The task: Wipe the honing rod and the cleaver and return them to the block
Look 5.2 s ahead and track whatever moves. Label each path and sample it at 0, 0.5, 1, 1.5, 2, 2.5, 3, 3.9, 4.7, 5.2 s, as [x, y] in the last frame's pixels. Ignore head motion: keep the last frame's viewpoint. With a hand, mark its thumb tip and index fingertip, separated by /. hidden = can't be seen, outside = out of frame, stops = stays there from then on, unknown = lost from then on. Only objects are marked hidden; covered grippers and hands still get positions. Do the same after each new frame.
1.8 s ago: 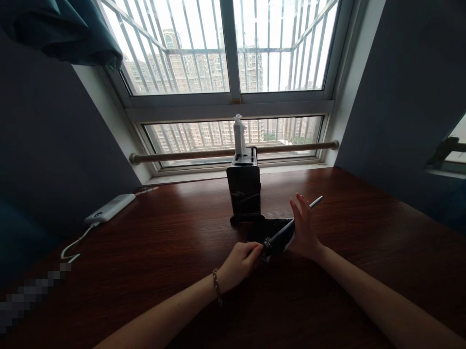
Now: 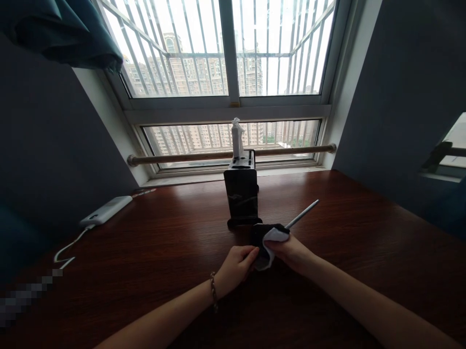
black-handled honing rod: [290, 225] [290, 219] [269, 229] [271, 232] [270, 232] [268, 231] [267, 232] [291, 214] [291, 216] [289, 218]
black and white cloth: [269, 241] [271, 240] [289, 215] [305, 204] [308, 206] [305, 203] [291, 213] [272, 237] [271, 244] [271, 246]
left hand: [261, 249]/[257, 267] [262, 249]/[259, 265] [252, 246]/[252, 238] [255, 241]/[255, 255] [254, 243]/[250, 258] [253, 242]/[253, 255] [254, 242]/[250, 256] [255, 245]/[256, 255] [262, 256]/[259, 265] [256, 253]/[261, 267]
right hand: [266, 245]/[263, 235] [269, 239]/[267, 231] [291, 212]/[291, 204] [307, 198]/[310, 197] [309, 199]/[314, 197] [308, 197]/[308, 196] [292, 212]/[292, 204] [269, 237]/[269, 227] [267, 246]/[265, 236] unknown

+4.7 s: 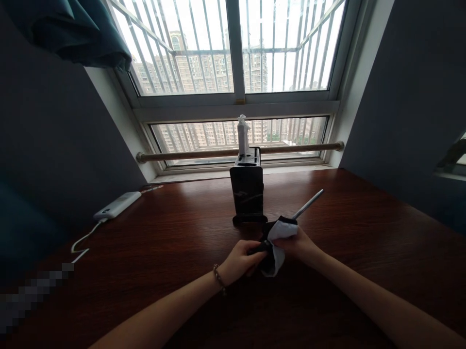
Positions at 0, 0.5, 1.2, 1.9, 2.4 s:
black-handled honing rod: [298, 214] [296, 215] [296, 218] [303, 219] [309, 215]
left hand: [269, 253]/[265, 261] [262, 250]/[267, 264] [261, 249]/[267, 262] [263, 253]/[262, 246] [253, 240]/[257, 237]

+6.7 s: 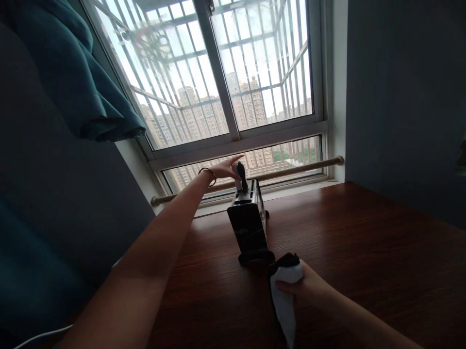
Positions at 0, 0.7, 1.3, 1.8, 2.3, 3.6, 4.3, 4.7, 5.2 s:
black and white cloth: hidden hidden [282, 261] [304, 229] [345, 236] [307, 263] [322, 245] [324, 243] [312, 248]
cleaver with white-wrapped handle: [236, 173] [233, 163] [241, 180] [253, 205] [293, 245] [276, 273] stops
left hand: [241, 179]/[245, 158] [234, 151]/[233, 148] unknown

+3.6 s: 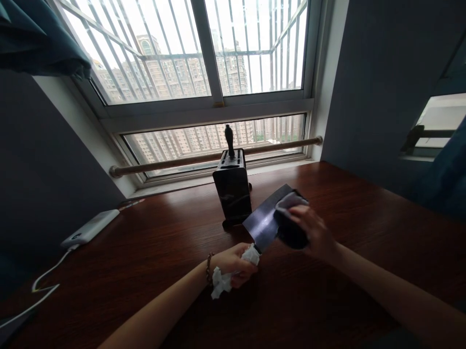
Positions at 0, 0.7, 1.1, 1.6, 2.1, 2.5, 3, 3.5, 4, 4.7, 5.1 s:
black and white cloth: [291, 219] [304, 204] [305, 203] [295, 207] [277, 235] [284, 224] [284, 224] [285, 224] [285, 225] [283, 228] [277, 233]
right hand: [294, 238]/[287, 218] [303, 218]/[295, 206] [304, 213]/[297, 207] [298, 220]/[291, 207] [285, 251]/[271, 238] [288, 239]/[276, 224] [287, 239]/[276, 225] [289, 239]/[277, 225] [289, 239]/[277, 225] [288, 244]/[274, 230] [284, 252]/[267, 236]

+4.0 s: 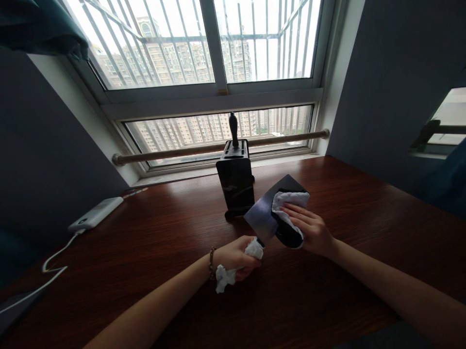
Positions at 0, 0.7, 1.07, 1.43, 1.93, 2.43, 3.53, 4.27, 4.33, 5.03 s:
black and white cloth: [289, 217] [287, 220] [281, 225] [273, 237] [315, 196] [335, 182] [277, 225] [301, 198] [305, 195] [273, 237]
cleaver with white-wrapped handle: [263, 220] [262, 221] [259, 220] [272, 203] [272, 216] [273, 219] [258, 224] [273, 226] [273, 225] [282, 206]
right hand: [293, 232]/[282, 217] [291, 236]/[278, 223] [287, 244]/[270, 227] [281, 250]/[263, 236] [315, 191]/[307, 195] [327, 187]/[329, 197] [280, 245]/[266, 225] [301, 206]/[296, 200] [303, 202]/[301, 202] [283, 247]/[263, 234]

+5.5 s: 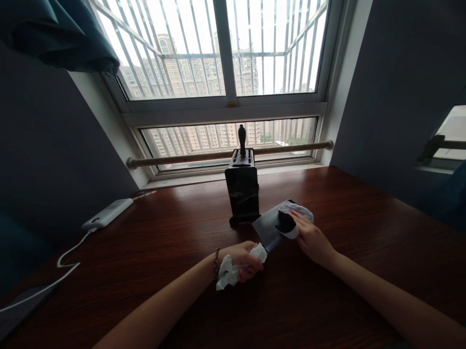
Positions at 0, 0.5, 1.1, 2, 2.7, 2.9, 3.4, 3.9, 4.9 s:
black and white cloth: [293, 219] [285, 227] [270, 253] [270, 249] [285, 222] [306, 206] [312, 206] [319, 211] [300, 223]
cleaver with white-wrapped handle: [269, 230] [267, 235] [293, 227] [296, 223] [268, 232] [276, 231] [275, 230] stops
left hand: [264, 271]/[256, 263] [266, 281]/[262, 269] [258, 283]/[255, 278] [262, 282]/[258, 276] [264, 279]/[260, 268] [266, 282]/[263, 270] [266, 281]/[268, 269] stops
right hand: [295, 232]/[284, 217] [287, 247]/[273, 228] [280, 267]/[260, 251] [279, 263]/[261, 249] [293, 237]/[281, 221] [308, 211]/[305, 200] [307, 211]/[306, 208] [310, 210]/[311, 208] [295, 224]/[292, 218]

